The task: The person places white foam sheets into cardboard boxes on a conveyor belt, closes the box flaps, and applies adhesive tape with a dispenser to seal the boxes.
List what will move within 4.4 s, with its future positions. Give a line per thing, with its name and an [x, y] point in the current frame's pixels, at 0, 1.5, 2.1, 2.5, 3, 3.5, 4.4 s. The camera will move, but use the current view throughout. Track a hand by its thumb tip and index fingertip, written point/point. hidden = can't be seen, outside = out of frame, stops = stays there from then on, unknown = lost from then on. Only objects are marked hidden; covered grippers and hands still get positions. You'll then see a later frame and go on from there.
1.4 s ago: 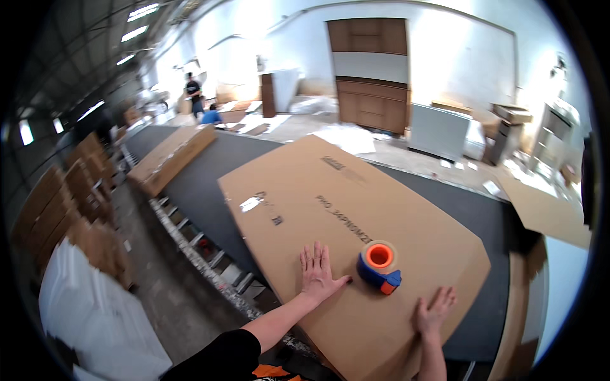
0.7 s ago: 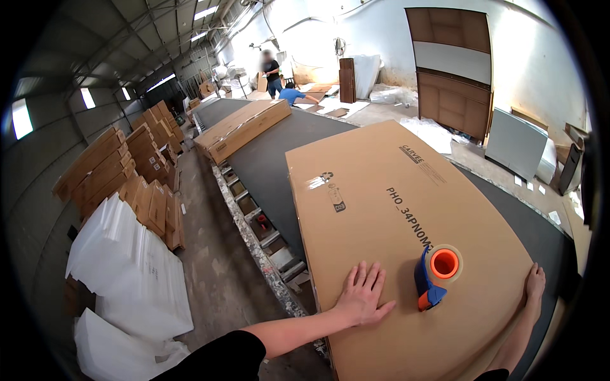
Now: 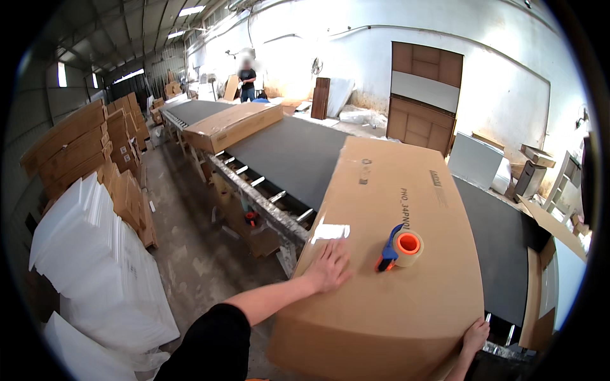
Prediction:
large flat cardboard box: [393, 233] [392, 200] [395, 200] [377, 193] [378, 192] [378, 198] [377, 204]
blue and orange tape dispenser: [401, 249] [401, 249] [401, 249] [401, 249] [430, 273] [459, 318] [348, 348]
left hand: [347, 275]/[344, 253] [321, 260]/[326, 233] [340, 274]/[360, 257] [353, 298]/[384, 276] [354, 296]/[383, 273] [344, 282]/[373, 264] [329, 270]/[359, 252]
right hand: [482, 318]/[479, 326] [391, 316]/[424, 304] [421, 341]/[407, 328] [420, 265]/[440, 250] [414, 238]/[418, 232] [446, 273]/[464, 255] [344, 331]/[360, 335]

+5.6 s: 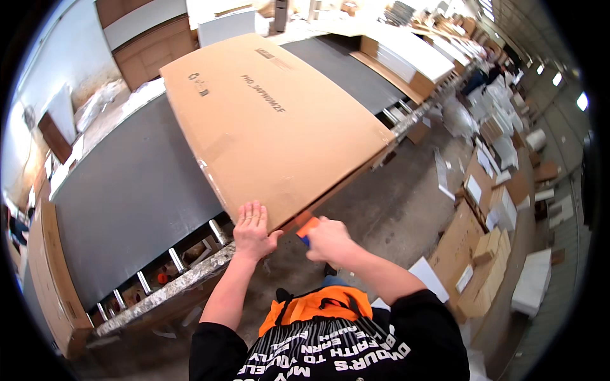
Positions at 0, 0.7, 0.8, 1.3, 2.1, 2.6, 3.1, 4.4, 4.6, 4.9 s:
large flat cardboard box: [267, 114] [263, 129] [262, 130] [315, 106] [267, 137] [255, 151] [256, 164] [243, 156] [252, 149] [250, 141]
blue and orange tape dispenser: [311, 233] [407, 149] [400, 146] [353, 218] [261, 268] [200, 264] [265, 273] [174, 279] [254, 304] [350, 302]
left hand: [277, 232]/[261, 207] [243, 259]/[229, 230] [240, 262]/[227, 231] [373, 192]/[384, 184] [302, 218]/[299, 215] [236, 264]/[238, 255] [222, 270]/[254, 233] [209, 267]/[234, 260] [217, 277]/[226, 262] [286, 223]/[294, 210]
right hand: [312, 248]/[314, 237] [411, 145]/[405, 139] [405, 145]/[401, 143] [360, 199]/[363, 186] [269, 275]/[281, 252] [197, 274]/[209, 254] [262, 285]/[273, 264] [179, 292]/[176, 276] [254, 317]/[256, 301] [351, 306]/[364, 298]

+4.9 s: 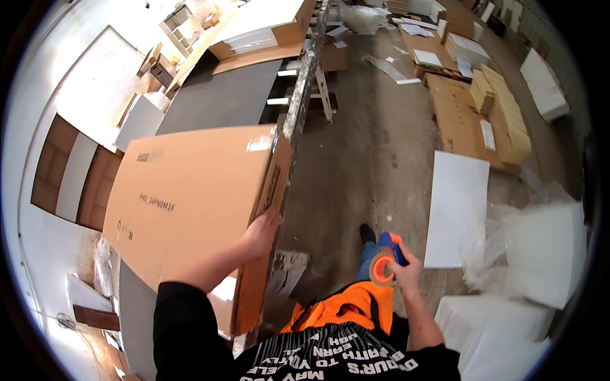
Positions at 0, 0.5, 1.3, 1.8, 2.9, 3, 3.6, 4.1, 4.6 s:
large flat cardboard box: [186, 210] [187, 192] [160, 219] [162, 224] [158, 225] [157, 227] [160, 252] [158, 278] [151, 275]
blue and orange tape dispenser: [387, 259] [393, 190] [273, 133] [326, 188] [303, 153] [276, 128] [187, 186] [234, 358] [93, 237]
left hand: [269, 243]/[269, 226] [281, 168]/[253, 146] [294, 164]/[252, 157] [288, 179]/[253, 163] [278, 176]/[241, 176] [269, 177]/[233, 183] [237, 306]/[225, 312] [176, 360]/[167, 362] [219, 336]/[212, 340]
right hand: [388, 265]/[397, 246] [397, 195]/[401, 179] [300, 149]/[280, 157] [332, 187]/[313, 195] [324, 159]/[303, 169] [305, 146]/[285, 156] [256, 165]/[249, 165] [250, 337]/[241, 337] [154, 215]/[157, 207]

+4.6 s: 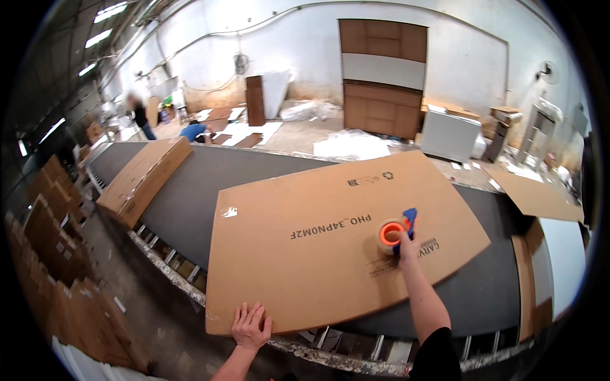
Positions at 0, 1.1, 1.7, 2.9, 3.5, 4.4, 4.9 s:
large flat cardboard box: [329, 238] [312, 233] [310, 247] [261, 274] [254, 259] [263, 261] [263, 253]
blue and orange tape dispenser: [396, 232] [213, 272] stops
left hand: [267, 320]/[260, 310] [212, 234]/[204, 223] [297, 307]/[289, 287] [214, 312]/[213, 285] [220, 330]/[226, 311] [258, 349]/[276, 334] [263, 355]/[283, 344]
right hand: [396, 233]/[402, 229] [397, 341]/[398, 352] [395, 302]/[418, 285] [352, 352]/[370, 357] [314, 363]/[337, 355] [314, 371]/[319, 369] [326, 332]/[357, 327]

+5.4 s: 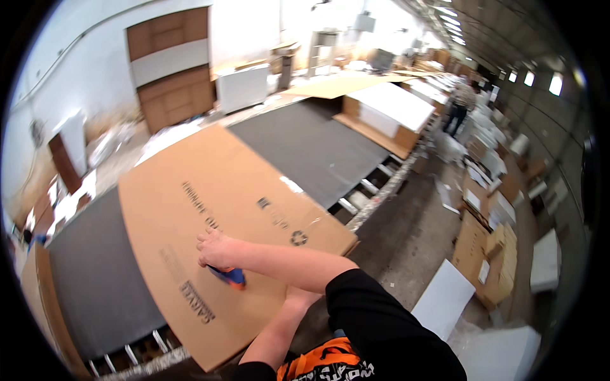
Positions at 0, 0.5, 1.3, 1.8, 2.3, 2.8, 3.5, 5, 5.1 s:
large flat cardboard box: [219, 229] [226, 230] [222, 238] [216, 242] [211, 245] [208, 250] [234, 246] [181, 310] [179, 309]
blue and orange tape dispenser: [225, 270] [347, 217] [347, 290] [235, 298] [273, 355] [365, 271] [292, 344] outside outside
left hand: [329, 280]/[322, 262] [309, 288]/[308, 262] [289, 296]/[287, 268] [229, 351]/[201, 321] [229, 354]/[202, 326] [205, 370]/[180, 342] [313, 319]/[320, 306] outside/[192, 360] outside/[191, 358]
right hand: [219, 261]/[214, 257] [348, 221]/[347, 197] [329, 304]/[329, 297] [242, 312]/[242, 296] [259, 364]/[260, 357] [370, 271]/[359, 255] [293, 340]/[294, 321] outside/[213, 377] outside/[187, 380]

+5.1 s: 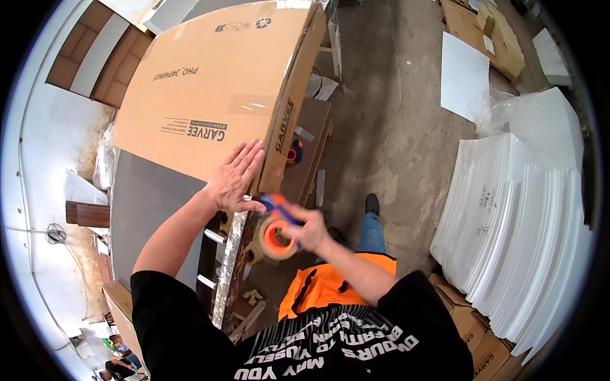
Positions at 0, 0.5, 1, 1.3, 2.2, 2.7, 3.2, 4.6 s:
large flat cardboard box: [217, 86] [219, 91] [221, 88] [215, 83] [239, 36] [230, 32] [228, 31] [199, 53]
blue and orange tape dispenser: [277, 229] [301, 217] [225, 224] [308, 225] [401, 68] [327, 25] [331, 75] [388, 27]
left hand: [265, 209]/[261, 149] [260, 202]/[259, 152] [258, 206]/[260, 160] [273, 213]/[278, 192] [293, 29]/[287, 36] [281, 25]/[259, 18] [292, 37]/[294, 48] [284, 47]/[276, 56]
right hand: [282, 229]/[278, 205] [305, 217]/[302, 192] [232, 234]/[232, 223] [323, 238]/[308, 225] [403, 71]/[400, 61] [332, 20]/[315, 19] [350, 73]/[330, 79] [394, 28]/[388, 22]

